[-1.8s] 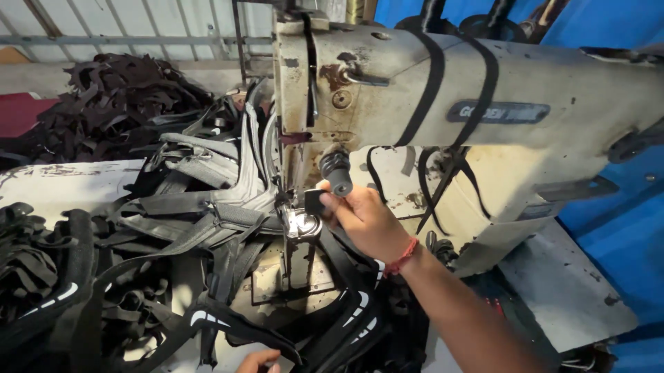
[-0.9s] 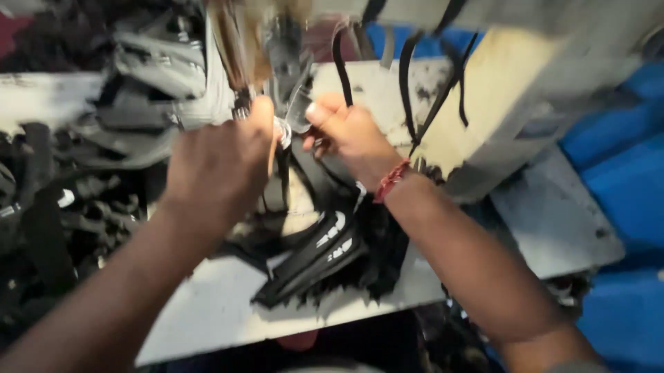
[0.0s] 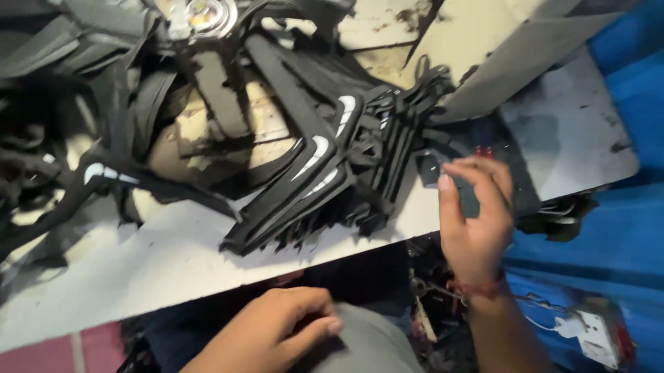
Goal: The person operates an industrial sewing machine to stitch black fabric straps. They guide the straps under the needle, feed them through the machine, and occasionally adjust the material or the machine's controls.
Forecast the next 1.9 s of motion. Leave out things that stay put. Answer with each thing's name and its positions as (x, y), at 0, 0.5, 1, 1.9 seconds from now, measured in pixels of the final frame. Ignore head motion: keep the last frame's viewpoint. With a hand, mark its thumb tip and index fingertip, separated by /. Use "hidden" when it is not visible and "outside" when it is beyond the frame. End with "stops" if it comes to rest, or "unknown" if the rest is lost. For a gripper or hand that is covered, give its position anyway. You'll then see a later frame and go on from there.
right hand: (444, 184)/(447, 169) (610, 105)/(616, 89) (564, 39)/(557, 41) (418, 191)/(430, 154)

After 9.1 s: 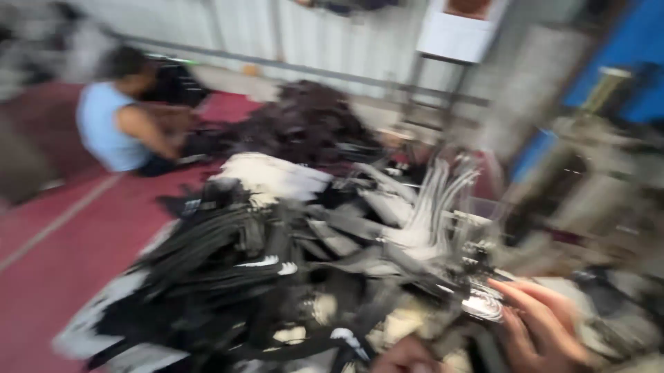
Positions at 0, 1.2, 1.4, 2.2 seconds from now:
left hand: (385, 356)/(397, 361) outside outside outside
right hand: (504, 314)/(501, 286) (532, 319)/(530, 310) (523, 321)/(523, 303) outside

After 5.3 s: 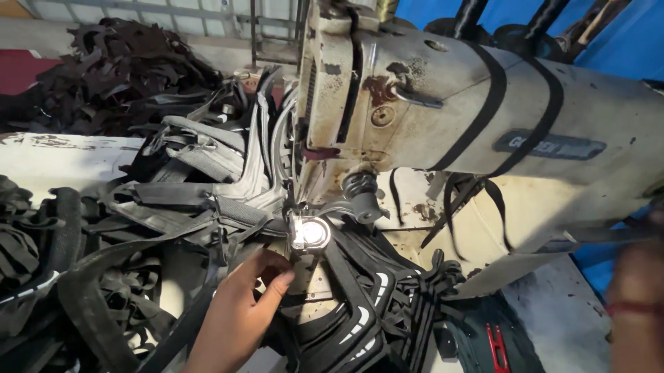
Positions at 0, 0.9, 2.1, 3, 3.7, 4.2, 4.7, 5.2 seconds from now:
metal bobbin cover plate: (445, 343) (445, 343) (406, 272) (319, 226) (313, 228) stops
black V-shaped strap with white logo: (168, 331) (168, 331) (168, 331) (168, 331) (207, 311) (251, 258) (240, 197) (271, 223)
left hand: (286, 279)/(287, 273) (289, 276)/(292, 276) (273, 356)/(272, 342) (276, 351)/(273, 334) (230, 320)/(242, 320) (265, 296)/(261, 278) (236, 204)/(245, 196) (279, 253)/(282, 224)
right hand: (648, 239)/(643, 225) (293, 308)/(292, 299) (408, 285)/(412, 260) (328, 221)/(321, 214) (277, 302)/(264, 273) (297, 280)/(288, 261) (303, 259)/(302, 230) (313, 251)/(311, 239)

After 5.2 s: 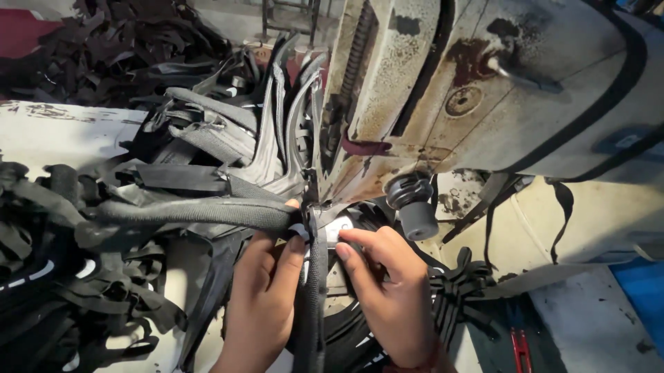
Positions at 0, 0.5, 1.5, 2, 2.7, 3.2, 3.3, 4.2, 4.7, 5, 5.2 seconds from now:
black V-shaped strap with white logo: (301, 225) (306, 221) (300, 205) (292, 182) (298, 168) stops
black V-shaped strap with white logo: hidden hidden hidden hidden (371, 294) (317, 293) (319, 298) (315, 321) (309, 261) (307, 227) (301, 228)
left hand: (301, 251)/(304, 218) (301, 246)/(305, 246) (307, 336)/(289, 284) (300, 267)/(293, 223) (329, 329)/(334, 317) (305, 285)/(287, 235) (306, 286)/(293, 235) (303, 297)/(294, 257) (292, 277)/(301, 227) (291, 230)/(302, 200) (293, 249)/(300, 225)
right hand: (340, 252)/(338, 239) (346, 241)/(344, 236) (329, 277)/(324, 236) (327, 275)/(319, 236) (365, 291)/(367, 251) (337, 314)/(334, 269) (341, 300)/(334, 256) (327, 268)/(322, 229) (330, 276)/(324, 236) (336, 272)/(325, 237) (337, 275)/(331, 233)

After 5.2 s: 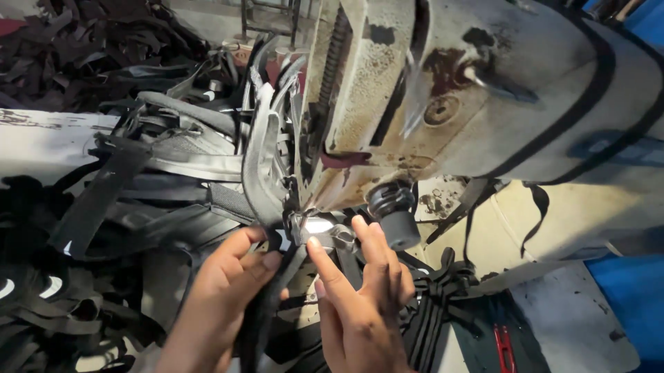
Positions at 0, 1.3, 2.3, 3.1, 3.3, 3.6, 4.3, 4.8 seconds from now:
black V-shaped strap with white logo: (282, 240) (284, 240) (272, 200) (245, 156) (245, 156) (245, 156) (245, 156) hidden
black V-shaped strap with white logo: hidden (360, 360) hidden (350, 303) (359, 292) (306, 316) (300, 325) (292, 303)
left hand: (273, 263)/(281, 237) (275, 264)/(277, 239) (299, 350)/(275, 301) (299, 341)/(299, 321) (326, 352)/(329, 326) (298, 299)/(279, 246) (289, 288)/(276, 239) (277, 324)/(279, 270)
right hand: (319, 289)/(311, 246) (588, 264)/(598, 242) (310, 296)/(300, 253) (338, 317)/(346, 270) (368, 315)/(369, 273) (325, 317)/(317, 273) (308, 294)/(301, 252) (311, 298)/(301, 257)

